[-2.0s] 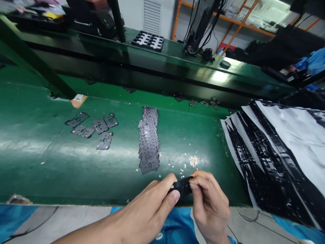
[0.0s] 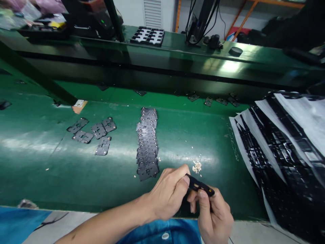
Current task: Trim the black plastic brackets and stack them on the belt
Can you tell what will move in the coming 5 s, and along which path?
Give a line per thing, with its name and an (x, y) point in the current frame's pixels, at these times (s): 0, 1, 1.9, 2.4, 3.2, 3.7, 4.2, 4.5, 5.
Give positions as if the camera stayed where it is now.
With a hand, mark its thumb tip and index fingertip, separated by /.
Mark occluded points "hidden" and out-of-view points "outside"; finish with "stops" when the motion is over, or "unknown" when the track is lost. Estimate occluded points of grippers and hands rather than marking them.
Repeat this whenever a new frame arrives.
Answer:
black plastic bracket: (200, 186) (200, 182) (198, 182) (195, 188) (185, 188) (182, 189) (180, 189) (178, 190) (171, 188)
left hand: (189, 176)/(187, 192) (191, 172)/(190, 187) (195, 182)/(188, 199) (188, 187)/(186, 202) (176, 179)/(172, 195) (173, 180)/(170, 197) (171, 177)/(167, 195) (169, 175)/(165, 193) (161, 178)/(157, 198)
right hand: (201, 191)/(194, 199) (202, 187)/(196, 196) (208, 182)/(204, 175) (205, 183)/(198, 185) (193, 186)/(190, 186) (191, 188)/(187, 186) (188, 188)/(184, 187) (185, 197)/(181, 190) (179, 188)/(175, 185)

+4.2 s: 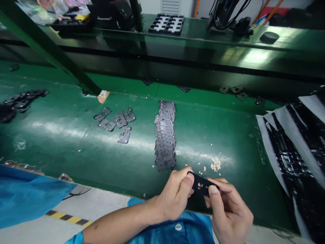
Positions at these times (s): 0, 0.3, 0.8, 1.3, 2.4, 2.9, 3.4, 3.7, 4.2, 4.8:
black plastic bracket: (203, 185) (201, 186) (192, 183) (181, 187) (167, 155) hidden hidden hidden hidden hidden
stack of black plastic brackets: (166, 157) (166, 157) (166, 157) (166, 157) (166, 146) (154, 157) (207, 183) outside hidden hidden
left hand: (194, 172)/(187, 189) (192, 170)/(185, 187) (182, 171)/(178, 190) (173, 182)/(173, 189) (162, 165)/(162, 147) (159, 161)/(155, 160) (188, 170)/(195, 176) outside outside unknown
right hand: (212, 186)/(207, 184) (207, 194)/(204, 187) (200, 184)/(195, 181) (189, 180)/(184, 184) (172, 161)/(167, 140) (168, 164)/(164, 158) (194, 236)/(189, 191) unknown

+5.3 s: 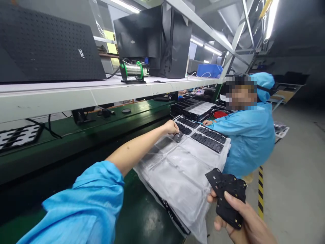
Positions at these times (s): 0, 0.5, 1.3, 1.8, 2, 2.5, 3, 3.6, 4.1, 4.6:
stack of black plastic brackets: (230, 196) (204, 144) (201, 146) (192, 138) (191, 137) (194, 141) (186, 133) (189, 135) (185, 133) (187, 134)
left hand: (184, 129)/(182, 128) (191, 128)/(188, 133) (182, 131)/(181, 131) (190, 132)/(184, 135) (184, 128)/(177, 130) (181, 128)/(180, 129) (183, 129)/(176, 129) (178, 127)/(177, 128) (178, 128)/(175, 129) (176, 128)/(174, 129)
right hand: (223, 191)/(211, 189) (200, 143)/(200, 145) (200, 144)/(197, 140) (189, 131)/(190, 132) (190, 129)/(190, 131) (194, 139)/(195, 136) (185, 127)/(187, 127) (189, 133)/(192, 130) (183, 129)/(184, 126) (187, 131)/(184, 128)

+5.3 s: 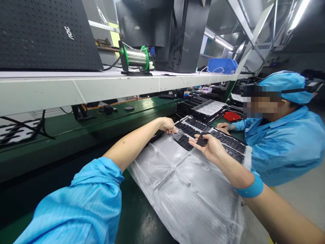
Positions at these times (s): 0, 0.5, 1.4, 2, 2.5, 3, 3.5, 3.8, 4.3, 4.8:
stack of black plastic brackets: (202, 140) (197, 138) (183, 140) stops
left hand: (181, 129)/(179, 130) (188, 129)/(184, 131) (178, 133)/(176, 133) (182, 126)/(180, 125) outside unknown
right hand: (201, 137)/(200, 132) (197, 130)/(194, 131) (193, 136)/(192, 136) (200, 144)/(199, 142) unknown

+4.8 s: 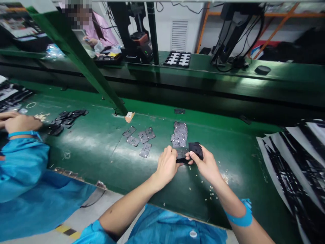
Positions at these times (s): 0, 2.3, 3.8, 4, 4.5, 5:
left hand: (179, 163)/(177, 158) outside outside outside outside outside

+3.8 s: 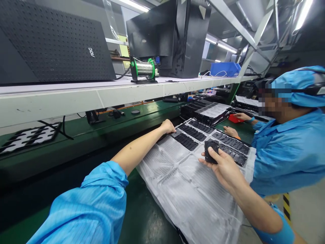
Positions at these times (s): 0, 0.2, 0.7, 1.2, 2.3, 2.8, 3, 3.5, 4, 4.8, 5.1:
stack of black plastic brackets: (212, 152) (213, 153) (227, 159) (229, 157) (257, 174) (252, 178) (249, 178) (245, 163) (232, 173) hidden hidden
left hand: (177, 128)/(175, 127) (179, 129)/(177, 127) (184, 133)/(183, 131) (223, 153)/(216, 155) (241, 176)/(235, 169) (236, 175)/(230, 170) (243, 172)/(236, 168) (242, 159)/(241, 164) (232, 168)/(227, 166) (192, 144)/(175, 145) outside
right hand: (207, 147)/(207, 150) (209, 148)/(209, 152) (224, 156)/(222, 156) (231, 154)/(223, 152) (255, 166)/(253, 168) (248, 170)/(246, 168) (247, 170)/(244, 168) (243, 158)/(239, 159) (242, 174)/(238, 172) unknown

